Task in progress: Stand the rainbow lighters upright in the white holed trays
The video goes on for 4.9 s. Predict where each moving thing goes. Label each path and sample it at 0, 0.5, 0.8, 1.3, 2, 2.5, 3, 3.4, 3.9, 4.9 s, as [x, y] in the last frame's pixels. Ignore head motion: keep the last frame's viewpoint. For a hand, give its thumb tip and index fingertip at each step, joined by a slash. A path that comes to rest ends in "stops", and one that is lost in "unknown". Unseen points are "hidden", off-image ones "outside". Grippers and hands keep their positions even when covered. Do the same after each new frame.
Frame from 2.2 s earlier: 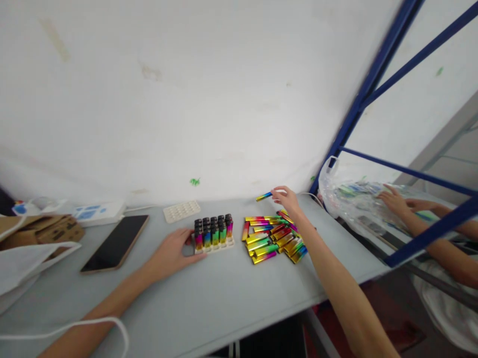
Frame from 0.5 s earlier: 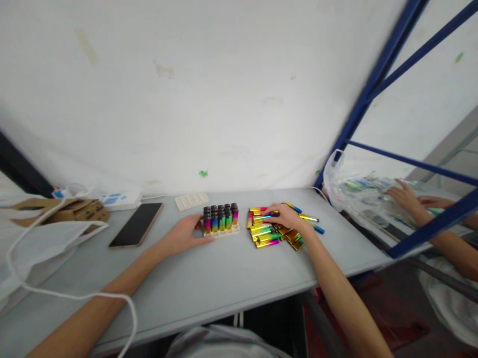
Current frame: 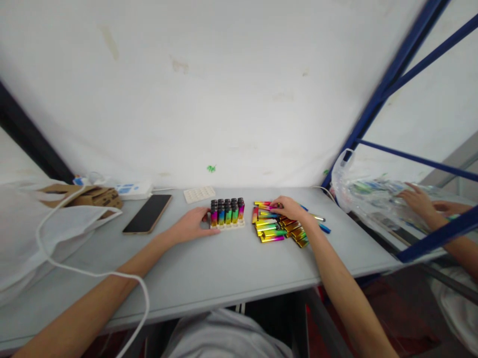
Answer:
pink and gold lighter: [264, 204] [268, 192] [261, 195] [253, 206] [251, 204] [241, 214] [241, 215] [245, 214] stops
blue and gold lighter: hidden hidden hidden hidden hidden hidden hidden hidden [269, 211] [262, 199]
right hand: [271, 209]/[270, 209] [270, 192]/[269, 193] [263, 180]/[260, 187] [252, 193]/[257, 209] [251, 192]/[246, 206] [241, 209]/[243, 213] [240, 214]/[245, 216] [261, 186]/[271, 200] [267, 215]/[263, 211] [257, 192]/[259, 204]

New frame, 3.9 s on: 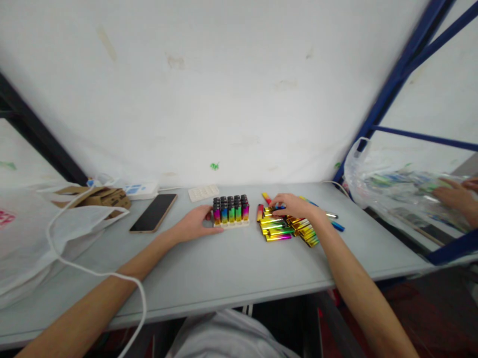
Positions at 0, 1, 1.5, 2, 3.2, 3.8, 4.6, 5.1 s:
blue and gold lighter: [276, 209] [267, 195] [260, 202] hidden [228, 217] [224, 216] stops
red and gold lighter: [260, 212] [260, 212] [260, 212] hidden hidden hidden [258, 209] [264, 193]
right hand: [274, 213]/[270, 208] [261, 189]/[264, 201] [257, 188]/[263, 207] unknown

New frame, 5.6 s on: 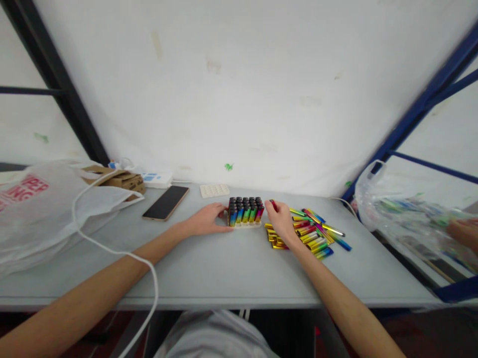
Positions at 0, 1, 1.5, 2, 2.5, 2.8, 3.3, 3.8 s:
red and gold lighter: [274, 207] [263, 210] [242, 217] stops
blue and gold lighter: hidden hidden hidden hidden [278, 220] [276, 215] [273, 205] [276, 202]
right hand: [265, 200]/[272, 214] [255, 207]/[260, 216] [243, 217]/[248, 224] [250, 215]/[257, 222] [283, 222]/[284, 223] [283, 216]/[283, 214] [276, 200]/[274, 201] [269, 198]/[271, 209]

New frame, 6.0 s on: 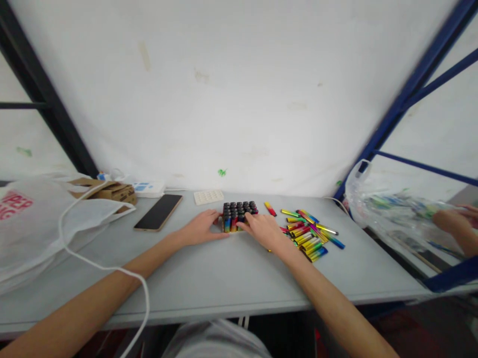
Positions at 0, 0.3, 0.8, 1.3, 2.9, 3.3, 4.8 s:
red and gold lighter: [270, 209] [268, 208] [266, 207] [270, 206] [268, 214] [266, 212] [249, 222]
right hand: [239, 225]/[247, 223] [259, 209]/[262, 213] [273, 208]/[267, 203] [272, 198]/[273, 197] [265, 203]/[268, 219] [266, 200]/[263, 218] [247, 223]/[254, 223]

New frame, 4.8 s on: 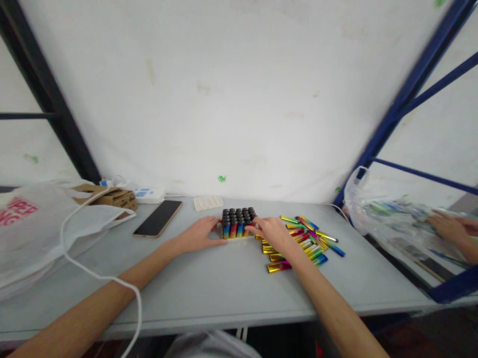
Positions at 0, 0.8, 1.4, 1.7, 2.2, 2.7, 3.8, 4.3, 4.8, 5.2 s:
white holed tray: [239, 236] [239, 236] [239, 236] [239, 236] [239, 236] [239, 236] [238, 235] [248, 214] stops
white holed tray: [208, 203] [208, 203] [208, 203] [208, 203] [208, 203] [208, 203] [208, 203] [208, 203] [210, 200] [215, 230]
blue and gold lighter: [226, 231] [226, 231] [226, 231] [226, 231] [226, 231] [226, 231] [225, 229] [239, 208] stops
red and gold lighter: [233, 230] [233, 230] [233, 230] [233, 230] [233, 230] [233, 230] [233, 229] [245, 208] stops
blue and gold lighter: [240, 230] [240, 230] [240, 230] [240, 230] [240, 230] [240, 230] [240, 228] [251, 208] stops
red and gold lighter: [248, 228] [247, 228] [247, 228] [247, 228] [247, 228] [247, 228] [247, 227] [257, 208] stops
silver and gold lighter: [261, 238] [264, 225] [270, 222] [270, 215] [268, 216] [268, 213] [254, 226] [262, 207] stops
left hand: [229, 241]/[222, 230] [229, 241]/[223, 230] [229, 241]/[223, 229] [229, 241]/[223, 229] [228, 241]/[223, 230] [227, 241]/[221, 230] [228, 242]/[221, 227] [243, 217]/[233, 211] [208, 209]/[201, 200] [206, 240]/[206, 228]
right hand: [246, 229]/[253, 229] [267, 227]/[267, 228] [268, 209]/[270, 219] [268, 208]/[268, 216] [262, 214]/[267, 224] [259, 214]/[264, 224] [266, 220]/[270, 226] [294, 209]/[295, 206] [299, 218]/[301, 218] [299, 220]/[298, 221]

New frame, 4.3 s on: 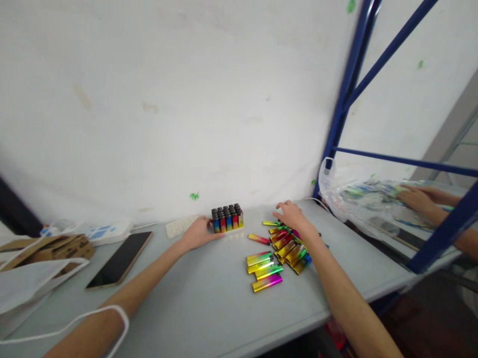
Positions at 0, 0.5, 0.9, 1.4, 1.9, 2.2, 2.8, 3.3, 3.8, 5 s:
white holed tray: [180, 227] [184, 223] [192, 256] [224, 248] [224, 247] [226, 249] [228, 249] stops
blue and gold lighter: hidden hidden hidden [282, 209] [269, 210] [261, 212] [246, 225] [246, 224] [239, 226] [219, 236]
left hand: [224, 233]/[213, 229] [185, 233]/[177, 224] [183, 271]/[184, 255] [213, 263]/[214, 239] [215, 264]/[211, 245] [218, 266]/[214, 247] [222, 267]/[216, 250] stops
right hand: [275, 213]/[277, 209] [282, 220]/[285, 220] [282, 222]/[282, 224] [280, 205]/[277, 205] [263, 207]/[268, 214] [255, 207]/[253, 213] [236, 221]/[245, 233] [238, 222]/[244, 234] [232, 224]/[237, 233] [225, 237]/[226, 232]

